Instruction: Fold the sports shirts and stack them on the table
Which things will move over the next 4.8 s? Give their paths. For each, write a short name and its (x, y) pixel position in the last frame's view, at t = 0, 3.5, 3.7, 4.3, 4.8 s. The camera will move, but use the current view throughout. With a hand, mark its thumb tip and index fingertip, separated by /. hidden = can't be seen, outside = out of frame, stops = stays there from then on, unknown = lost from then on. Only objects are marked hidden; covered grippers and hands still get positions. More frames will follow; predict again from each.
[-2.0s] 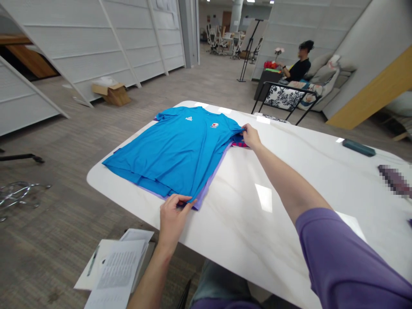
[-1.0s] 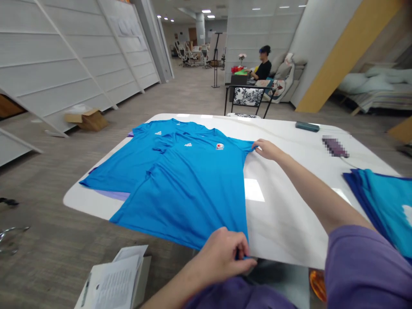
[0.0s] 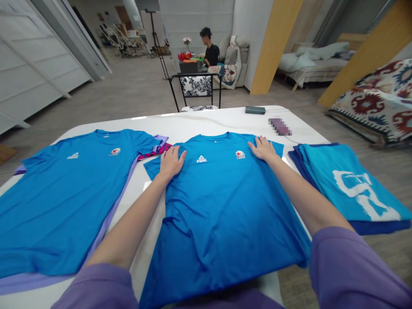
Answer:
blue sports T-shirt: (224, 206) (222, 195) (222, 197) (249, 192) (244, 191)
left hand: (185, 154)/(179, 147) (152, 145)/(151, 148) (152, 148)/(150, 150) (220, 113)/(217, 117) (214, 170)/(209, 158)
right hand: (249, 145)/(255, 138) outside outside (266, 279)/(262, 273) (237, 209)/(234, 204)

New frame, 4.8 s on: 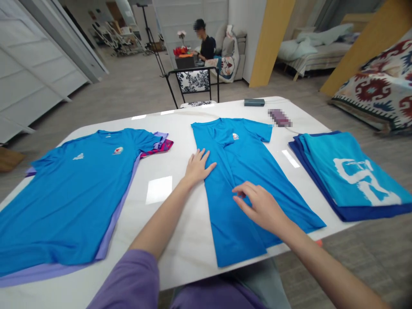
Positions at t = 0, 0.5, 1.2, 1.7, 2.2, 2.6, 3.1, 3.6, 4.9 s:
blue sports T-shirt: (245, 182) (230, 178) (232, 174) (242, 191) (239, 194) (237, 187) (239, 193) (240, 197) (252, 191)
left hand: (215, 163)/(209, 152) (212, 162)/(205, 150) (210, 162)/(204, 150) (226, 226)/(222, 201) (239, 292)/(237, 250) (234, 288)/(236, 254) (234, 291)/(236, 263) (226, 291)/(235, 285) (283, 134)/(274, 130)
right hand: (237, 198)/(234, 194) (187, 125)/(190, 124) (207, 201)/(202, 181) (227, 293)/(221, 255) (225, 179)/(231, 179) (230, 196)/(237, 193) (242, 202)/(244, 202) (248, 245)/(246, 227) (320, 227)/(321, 224)

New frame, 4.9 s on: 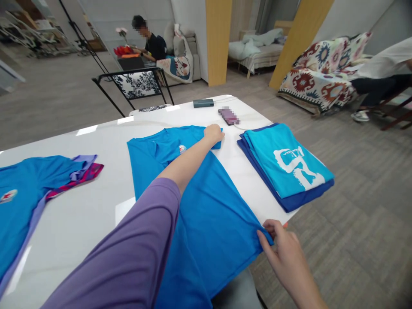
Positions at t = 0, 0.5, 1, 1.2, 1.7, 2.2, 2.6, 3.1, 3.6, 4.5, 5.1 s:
blue sports T-shirt: (200, 206) (180, 223) (168, 230) (167, 222) (172, 212) (167, 211) (160, 222) (155, 242) (152, 289) (157, 210) (163, 208)
left hand: (227, 134)/(220, 131) (157, 114)/(166, 124) (137, 151)/(128, 148) (143, 142)/(139, 138) (171, 128)/(168, 127) (170, 140)/(168, 135) (164, 153)/(162, 140) outside outside unknown
right hand: (260, 233)/(263, 228) (246, 274)/(234, 264) outside (200, 298)/(191, 291) (198, 248)/(193, 236) (193, 266)/(185, 237) (192, 293)/(187, 243) (229, 292)/(198, 293) outside (167, 169)/(172, 162) (157, 185)/(164, 166)

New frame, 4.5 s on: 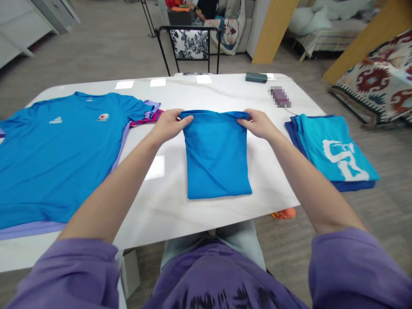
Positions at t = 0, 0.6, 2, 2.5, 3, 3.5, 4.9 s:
blue sports T-shirt: (218, 154) (218, 158) (220, 161) (219, 159) (215, 154) (298, 148) hidden
right hand: (239, 122)/(240, 119) (219, 137)/(224, 124) (222, 141)/(226, 129) (228, 132)/(237, 123) (238, 126)/(241, 124) outside (255, 155)/(253, 151)

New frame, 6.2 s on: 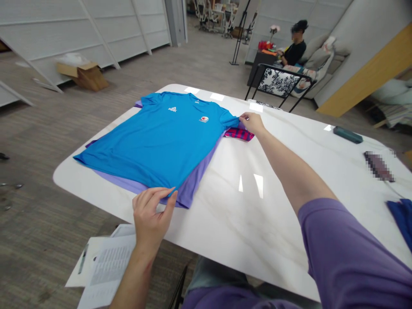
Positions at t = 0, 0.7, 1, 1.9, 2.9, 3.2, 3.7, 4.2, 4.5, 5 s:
blue sports T-shirt: (164, 139) (219, 184) (275, 216) (275, 200) (328, 211) (339, 218) (339, 225) (312, 207) (296, 203) (291, 200)
left hand: (174, 194)/(173, 192) (322, 308)/(323, 308) outside (293, 142)/(280, 135) (266, 255)/(259, 245) (271, 262)/(263, 252) (279, 253)/(272, 243) (267, 183)/(262, 169) (261, 150)/(260, 145) (253, 146)/(249, 141)
right hand: (240, 118)/(240, 119) (295, 132)/(294, 134) (350, 165)/(345, 165) (317, 153)/(319, 150) outside/(403, 297) outside outside/(409, 275) (334, 201)/(328, 182) (269, 130)/(267, 127) (267, 129)/(270, 122)

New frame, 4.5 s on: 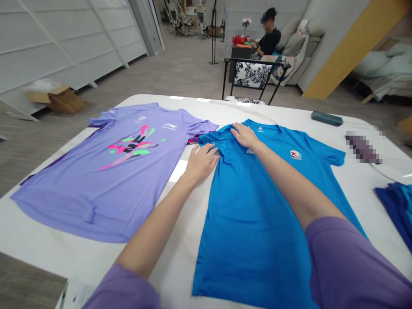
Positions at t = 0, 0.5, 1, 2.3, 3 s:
blue sports T-shirt: (267, 210) (260, 208) (261, 205) (270, 199) (297, 203)
left hand: (218, 156)/(219, 149) (211, 151)/(207, 146) (203, 154)/(204, 154) (285, 163)/(283, 149) (319, 190)/(324, 171)
right hand: (231, 130)/(232, 125) (231, 128)/(235, 120) (231, 131)/(237, 123) (345, 151)/(343, 146) (351, 188)/(351, 168)

